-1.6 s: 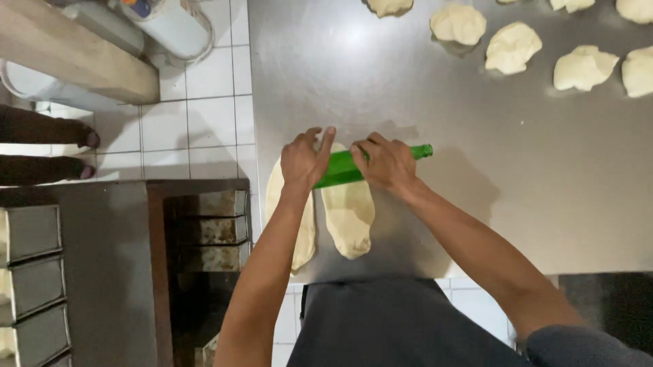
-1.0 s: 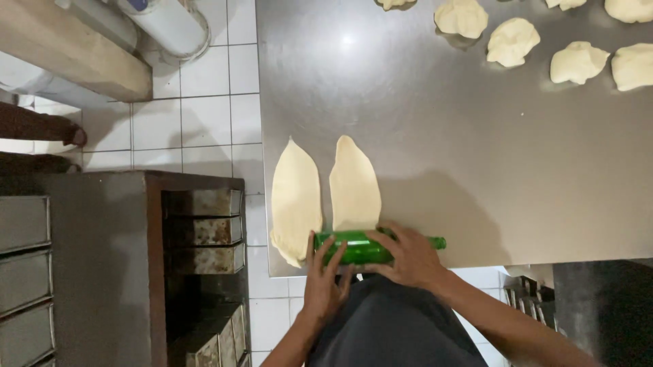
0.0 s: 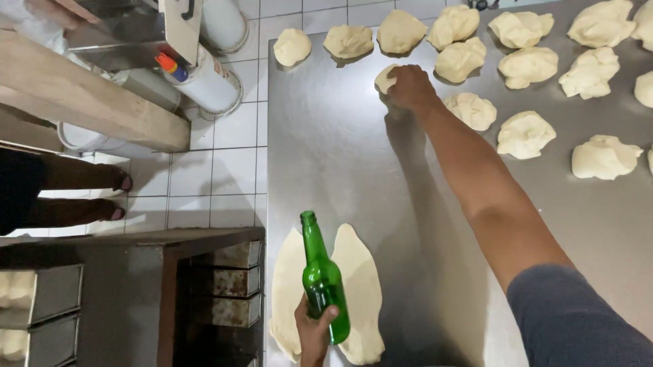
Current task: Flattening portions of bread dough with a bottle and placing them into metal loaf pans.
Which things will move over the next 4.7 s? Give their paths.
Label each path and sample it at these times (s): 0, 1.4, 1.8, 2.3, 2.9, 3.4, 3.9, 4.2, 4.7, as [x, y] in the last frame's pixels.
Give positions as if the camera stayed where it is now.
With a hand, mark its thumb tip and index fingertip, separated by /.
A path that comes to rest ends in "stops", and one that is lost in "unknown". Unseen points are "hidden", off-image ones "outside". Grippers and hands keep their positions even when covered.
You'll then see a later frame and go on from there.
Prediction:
green glass bottle: [323, 280] [452, 287] [443, 274] [453, 276] [447, 355] [430, 215] [418, 257] [385, 320] outside
portion of bread dough: [393, 81] [431, 317] [435, 323] [429, 301] [425, 297] [431, 301] stops
portion of bread dough: [460, 59] [460, 59] [460, 59] [460, 59] [460, 59] [460, 59] [459, 61] [571, 131] outside
left hand: [338, 305]/[325, 284] [431, 279]/[422, 266] [437, 299]/[423, 267] [432, 255]/[411, 233] outside/[420, 356] [423, 244]/[402, 208] [441, 285]/[412, 266] [414, 352]/[388, 327] outside
right hand: [393, 84]/[391, 73] [442, 270]/[443, 268] [450, 295]/[441, 277] [446, 266]/[447, 256] outside/[451, 341] [445, 162]/[447, 148] [457, 69]/[461, 46] outside/[601, 107] outside

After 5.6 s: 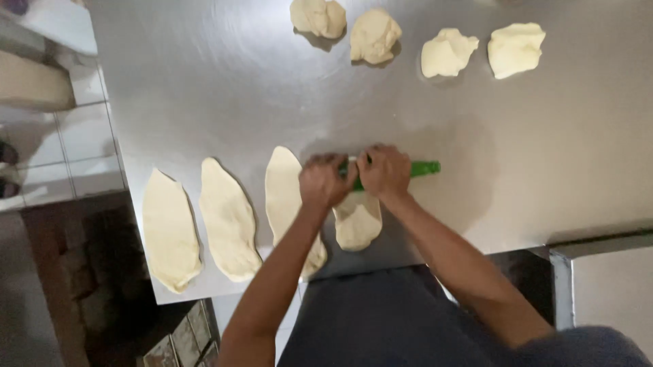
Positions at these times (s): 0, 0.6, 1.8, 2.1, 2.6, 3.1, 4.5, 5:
green glass bottle: [372, 172] [358, 133] [367, 136] [362, 105] [317, 221] [319, 281] [443, 157] [459, 184]
portion of bread dough: outside outside outside outside outside [440, 208] [431, 211] [422, 183]
left hand: [353, 166]/[344, 159] [332, 122]/[321, 117] [367, 161]/[344, 121] [361, 135]/[333, 109] [344, 239]/[321, 222] [342, 305]/[325, 285] [433, 185]/[424, 158] [447, 166]/[421, 137]
right hand: [362, 154]/[369, 156] [346, 114]/[347, 112] [358, 121]/[358, 109] outside outside [471, 208]/[447, 196] [447, 169]/[440, 152] [451, 179]/[454, 165]

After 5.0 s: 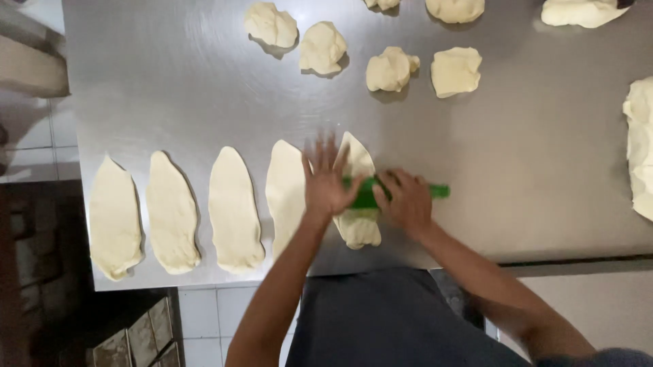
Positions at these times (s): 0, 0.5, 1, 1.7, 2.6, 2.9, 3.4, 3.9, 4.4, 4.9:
green glass bottle: [380, 193] [382, 279] [374, 134] [333, 231] [420, 256] [448, 227] [446, 165] [435, 110] [451, 246] [449, 251]
portion of bread dough: [356, 191] [356, 207] [361, 201] stops
portion of bread dough: [382, 4] [382, 4] [382, 4] [393, 11] [430, 233] [424, 209] [426, 204] [420, 182] [421, 199] [421, 192]
left hand: [366, 174]/[344, 144] [368, 300]/[360, 279] [361, 159]/[350, 119] [352, 262]/[331, 237] [423, 305]/[388, 261] [437, 245]/[446, 216] [433, 145]/[421, 142] [417, 98]/[401, 103] [444, 247]/[428, 219] [448, 206]/[438, 209]
right hand: [375, 187]/[380, 175] [378, 298]/[377, 258] [385, 79]/[387, 61] outside [450, 244]/[447, 219] [448, 226]/[448, 209] [448, 130]/[447, 139] [429, 97]/[430, 99] [444, 261]/[445, 228] [456, 275]/[442, 229]

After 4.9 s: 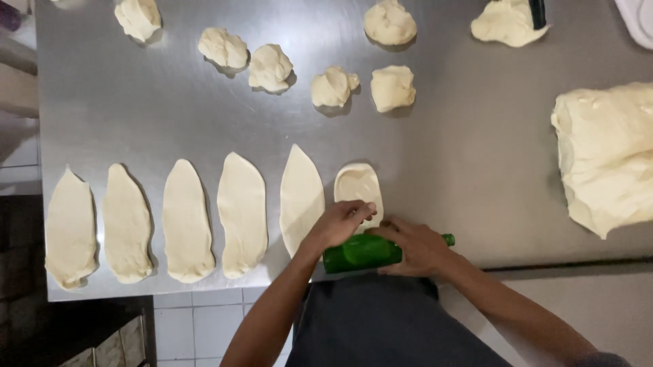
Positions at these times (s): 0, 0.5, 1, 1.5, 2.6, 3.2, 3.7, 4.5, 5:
green glass bottle: [377, 251] [371, 171] [377, 134] [480, 222] [542, 255] stops
portion of bread dough: [358, 196] [365, 196] [360, 199] [356, 187] [357, 191] [355, 173] [351, 161] [362, 174] [364, 173]
left hand: [373, 206]/[370, 211] [369, 173]/[356, 143] [356, 151]/[354, 116] [404, 247]/[408, 199] [372, 245]/[358, 214] [361, 188]/[352, 168] [355, 157]/[346, 142] [359, 190]/[345, 158] [298, 256]/[295, 229]
right hand: [381, 274]/[370, 230] [372, 159]/[369, 147] [367, 104]/[372, 115] [444, 219]/[481, 204] [362, 239]/[365, 215] [361, 189]/[362, 173] [361, 148]/[358, 139] [368, 170]/[373, 150] [313, 246]/[307, 232]

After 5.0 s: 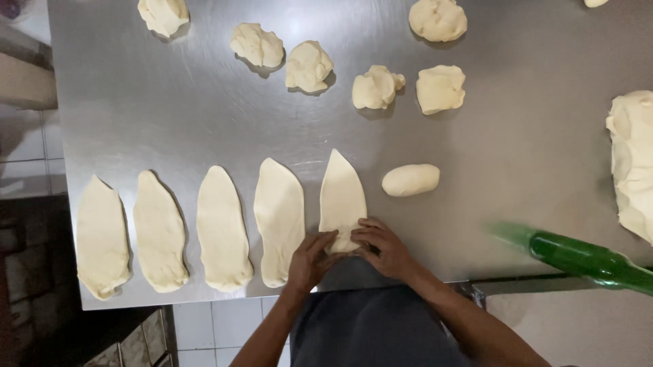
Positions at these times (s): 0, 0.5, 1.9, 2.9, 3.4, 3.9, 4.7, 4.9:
portion of bread dough: [343, 202] [342, 188] [333, 159] [210, 299] outside outside outside outside
portion of bread dough: [410, 180] [410, 180] [410, 180] [97, 345] outside outside stops
left hand: [341, 266]/[337, 238] [350, 224]/[338, 218] [323, 153]/[321, 142] [198, 305]/[216, 274] outside outside outside outside
right hand: [359, 257]/[352, 243] [349, 220]/[353, 217] [343, 147]/[338, 139] unknown

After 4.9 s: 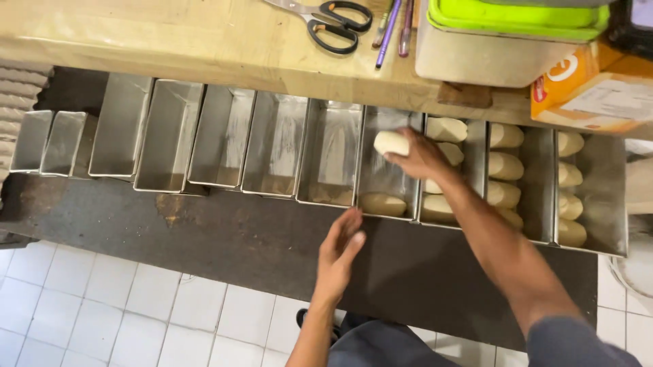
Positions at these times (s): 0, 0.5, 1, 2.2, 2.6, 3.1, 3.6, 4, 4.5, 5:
portion of bread dough: [393, 144] [379, 115] [384, 135] hidden hidden hidden hidden hidden hidden hidden
left hand: [360, 235]/[352, 209] [255, 342]/[253, 334] [324, 321]/[323, 307] outside outside outside outside outside outside outside
right hand: [386, 158]/[398, 133] [385, 113]/[378, 100] [398, 264]/[402, 253] outside outside outside outside outside outside outside

